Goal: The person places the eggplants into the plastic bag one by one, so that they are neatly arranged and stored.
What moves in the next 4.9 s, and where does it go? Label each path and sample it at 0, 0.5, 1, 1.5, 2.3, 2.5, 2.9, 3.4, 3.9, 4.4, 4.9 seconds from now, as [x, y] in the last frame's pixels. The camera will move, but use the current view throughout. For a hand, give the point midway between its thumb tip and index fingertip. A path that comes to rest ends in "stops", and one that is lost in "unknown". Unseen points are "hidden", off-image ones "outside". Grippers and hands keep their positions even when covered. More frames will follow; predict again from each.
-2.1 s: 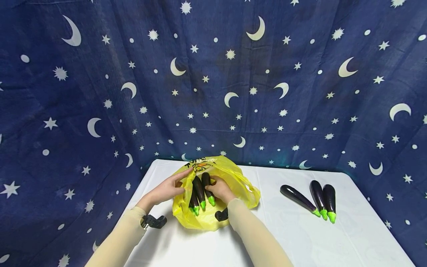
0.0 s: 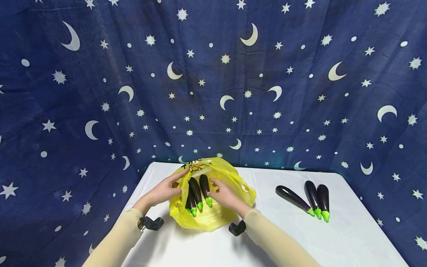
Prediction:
right hand: [210, 187] [217, 191] [231, 193] [250, 189] [284, 183] [289, 184] [293, 185] [291, 190] [291, 195] stops

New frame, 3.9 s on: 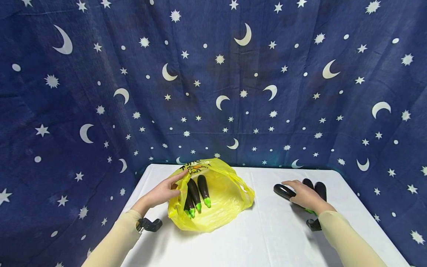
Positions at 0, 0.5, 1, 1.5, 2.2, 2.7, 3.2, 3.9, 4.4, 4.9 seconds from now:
dark purple eggplant with green stem: [292, 198] [292, 198] [292, 198] [291, 198] [290, 199] [289, 198] [289, 199] [284, 194] [277, 191] [270, 190]
right hand: [289, 193] [291, 193] [292, 194] [291, 196] [290, 195] [291, 195] [291, 194] [285, 190] [279, 186] [272, 185]

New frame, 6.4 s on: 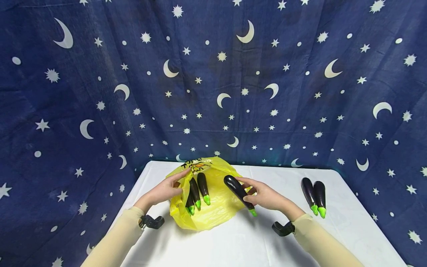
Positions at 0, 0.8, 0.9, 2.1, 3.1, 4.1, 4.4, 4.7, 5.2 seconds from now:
dark purple eggplant with green stem: [240, 194] [223, 196] [222, 196] [211, 188] [210, 184] stops
right hand: [241, 190] [224, 192] [222, 192] [211, 182] stops

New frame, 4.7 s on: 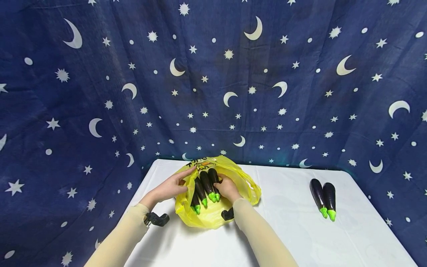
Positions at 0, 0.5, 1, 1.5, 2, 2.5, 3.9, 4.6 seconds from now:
right hand: [217, 179] [218, 180] [217, 182] [218, 183] [222, 188] [235, 190] [290, 191] [322, 191]

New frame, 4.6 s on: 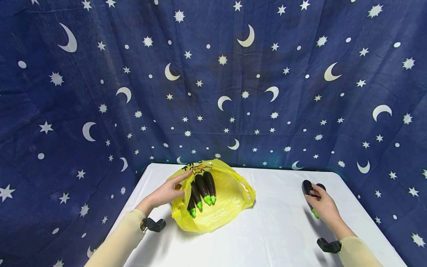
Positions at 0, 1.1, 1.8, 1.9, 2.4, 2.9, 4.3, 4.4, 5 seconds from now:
dark purple eggplant with green stem: [321, 197] [321, 197] [321, 200] [321, 200] [321, 200] [321, 200] [323, 189] [319, 188] [299, 180]
right hand: [313, 191] [332, 194] [332, 197] [331, 196] [330, 198] [329, 198] [332, 189] [328, 187] [304, 180]

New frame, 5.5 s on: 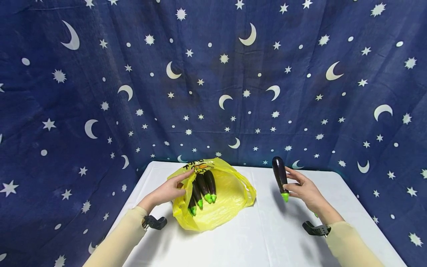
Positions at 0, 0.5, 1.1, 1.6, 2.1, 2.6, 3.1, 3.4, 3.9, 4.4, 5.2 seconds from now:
dark purple eggplant with green stem: [281, 177] [262, 180] [241, 188] [225, 194] [219, 189] [218, 184] stops
right hand: [287, 177] [268, 180] [246, 188] [228, 194] [222, 188] [221, 182] stops

